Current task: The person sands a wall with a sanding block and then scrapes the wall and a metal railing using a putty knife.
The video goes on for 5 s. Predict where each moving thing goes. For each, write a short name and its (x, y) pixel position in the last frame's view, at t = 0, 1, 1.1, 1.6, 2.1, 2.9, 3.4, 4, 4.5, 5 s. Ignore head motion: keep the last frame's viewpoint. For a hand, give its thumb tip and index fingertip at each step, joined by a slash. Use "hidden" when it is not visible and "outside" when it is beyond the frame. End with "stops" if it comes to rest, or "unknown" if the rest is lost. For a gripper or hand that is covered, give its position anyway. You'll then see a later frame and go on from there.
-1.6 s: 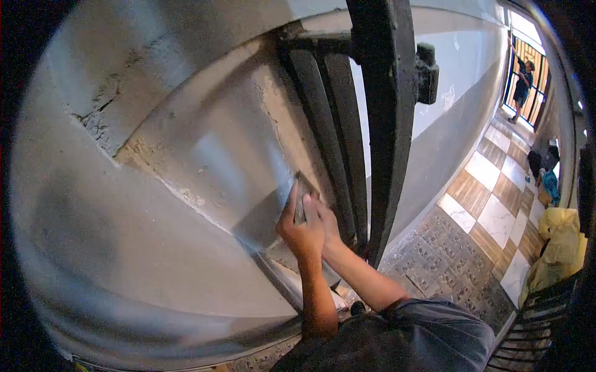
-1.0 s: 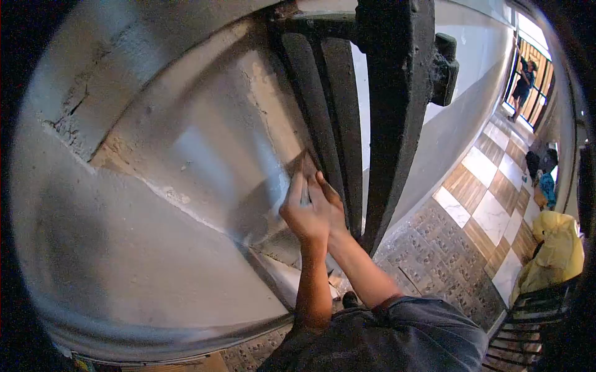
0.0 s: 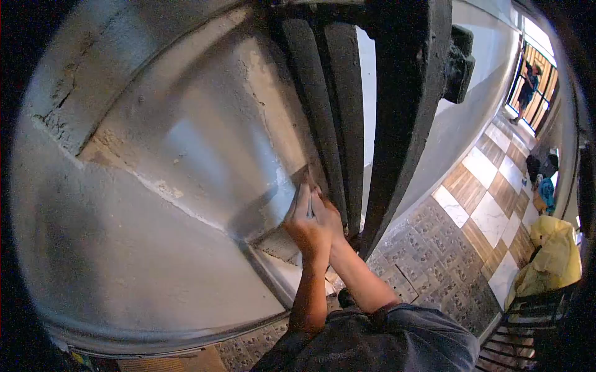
flat metal putty knife: (309, 186) (306, 195) (308, 185) (305, 227) (312, 209) (308, 196) (302, 198) stops
left hand: (315, 191)/(303, 184) (312, 198)/(305, 188) (313, 191)/(305, 182) (305, 232)/(299, 215) (317, 212)/(309, 194) (313, 206)/(307, 189) (308, 209)/(297, 193) (298, 205)/(293, 189) (297, 210)/(294, 200) (299, 211)/(287, 196)
right hand: (316, 192)/(309, 187) (313, 198)/(309, 186) (318, 193)/(308, 184) (315, 225)/(303, 227) (317, 207)/(303, 208) (318, 193)/(307, 195) (312, 196)/(303, 199) (312, 192)/(293, 196) (314, 195)/(291, 198) (318, 216)/(300, 221)

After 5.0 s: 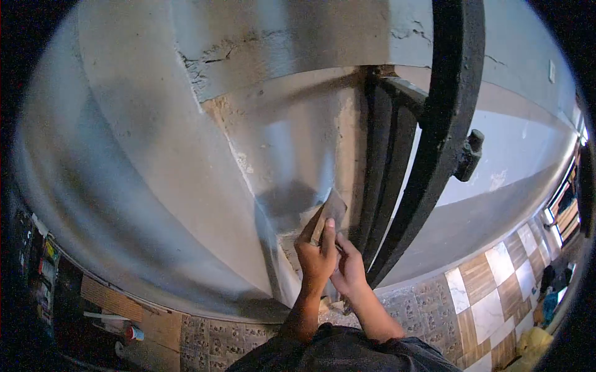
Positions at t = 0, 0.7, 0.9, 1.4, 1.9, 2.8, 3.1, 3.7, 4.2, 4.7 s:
flat metal putty knife: (332, 215) (334, 221) (334, 215) (330, 231) (331, 230) (318, 228) (309, 222) (311, 222) (312, 216) (325, 224)
left hand: (330, 221)/(325, 208) (333, 223)/(330, 217) (328, 220)/(325, 217) (321, 228)/(321, 223) (321, 228)/(318, 221) (311, 226)/(309, 222) (303, 220)/(300, 217) (306, 222)/(305, 218) (307, 217)/(306, 213) (317, 227)/(314, 219)
right hand: (340, 236)/(324, 235) (339, 226)/(330, 222) (336, 217)/(340, 214) (332, 231)/(340, 221) (331, 229)/(338, 220) (329, 250)/(348, 237) (369, 297)/(376, 273) (351, 297)/(356, 276) (399, 320)/(401, 304) (469, 349)/(469, 336)

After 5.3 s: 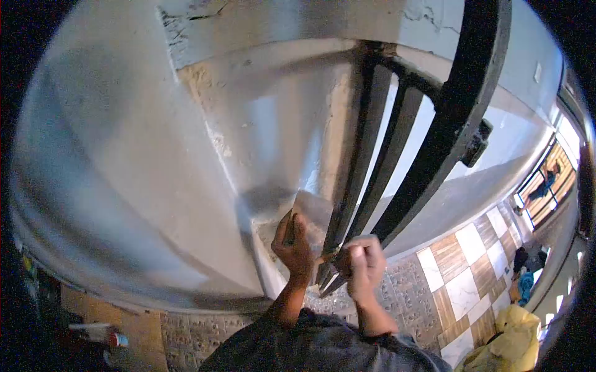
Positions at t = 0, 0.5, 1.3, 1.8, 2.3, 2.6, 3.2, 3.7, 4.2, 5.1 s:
flat metal putty knife: (311, 217) (313, 233) (324, 239) (322, 235) (318, 235) (326, 245) (332, 244) (303, 235) (295, 237) (287, 225)
left hand: (299, 218)/(296, 211) (302, 233)/(303, 228) (309, 236)/(307, 228) (310, 231)/(302, 224) (304, 232)/(299, 222) (313, 241)/(313, 231) (316, 240)/(320, 233) (289, 233)/(284, 225) (281, 234)/(272, 228) (275, 218)/(270, 209)
right hand: (356, 246)/(350, 248) (327, 242)/(326, 241) (348, 271)/(360, 259) (488, 296)/(497, 299) (403, 285)/(421, 283) (343, 284)/(351, 275) (349, 282)/(351, 274) (320, 287)/(322, 277) (310, 290)/(310, 285) (308, 278)/(310, 273)

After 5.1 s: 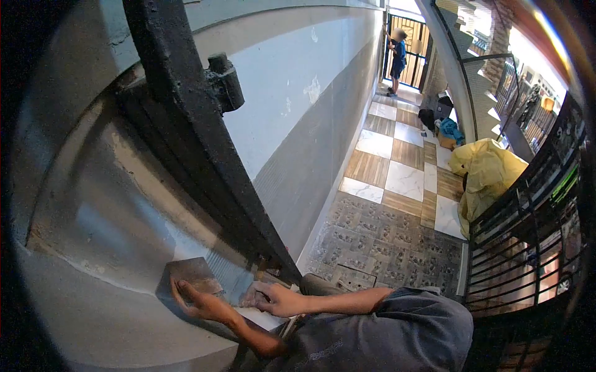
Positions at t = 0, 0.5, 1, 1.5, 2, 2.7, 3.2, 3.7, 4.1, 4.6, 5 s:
right hand: (253, 302)/(251, 296) (254, 300)/(253, 295) (255, 301)/(253, 296) (257, 300)/(254, 295) (257, 302)/(253, 297) (256, 301)/(254, 297) (257, 304)/(253, 299) (258, 301)/(254, 298) (337, 209)/(335, 197) (359, 197)/(364, 187) (372, 198)/(380, 185)

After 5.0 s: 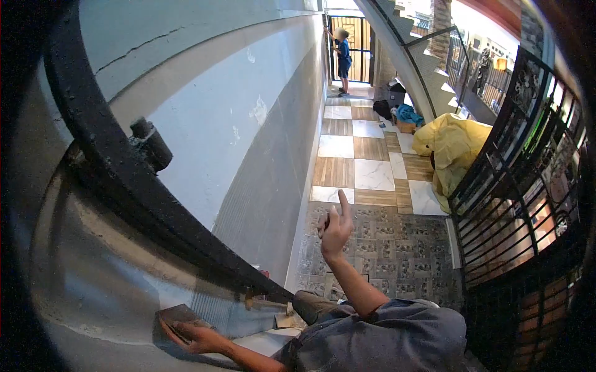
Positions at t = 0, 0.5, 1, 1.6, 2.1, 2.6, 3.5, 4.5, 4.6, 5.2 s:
right hand: (333, 207)/(339, 193) (263, 267)/(261, 249) (250, 285)/(250, 263) (249, 287)/(248, 261) (250, 288)/(250, 262) (249, 288)/(249, 261) (249, 289)/(248, 262) (255, 289)/(254, 248) (255, 283)/(259, 243) (256, 288)/(255, 247)

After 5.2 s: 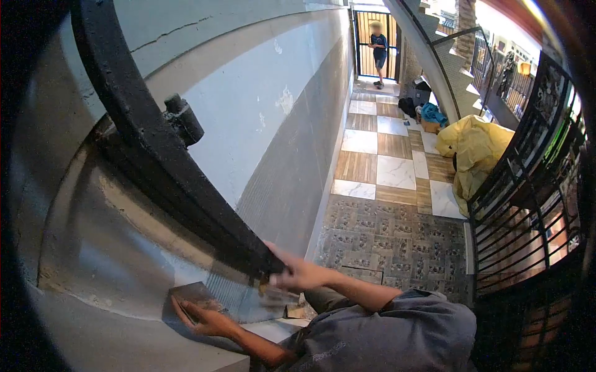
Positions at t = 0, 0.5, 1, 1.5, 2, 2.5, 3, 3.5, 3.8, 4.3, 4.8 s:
right hand: (273, 271)/(275, 232) (277, 265)/(284, 231) (276, 267)/(280, 240) (275, 271)/(282, 242) (277, 266)/(287, 235) (271, 270)/(271, 239) (272, 264)/(263, 247) (271, 266)/(263, 246) (280, 249)/(279, 229) (312, 343)/(287, 346) (344, 332)/outside

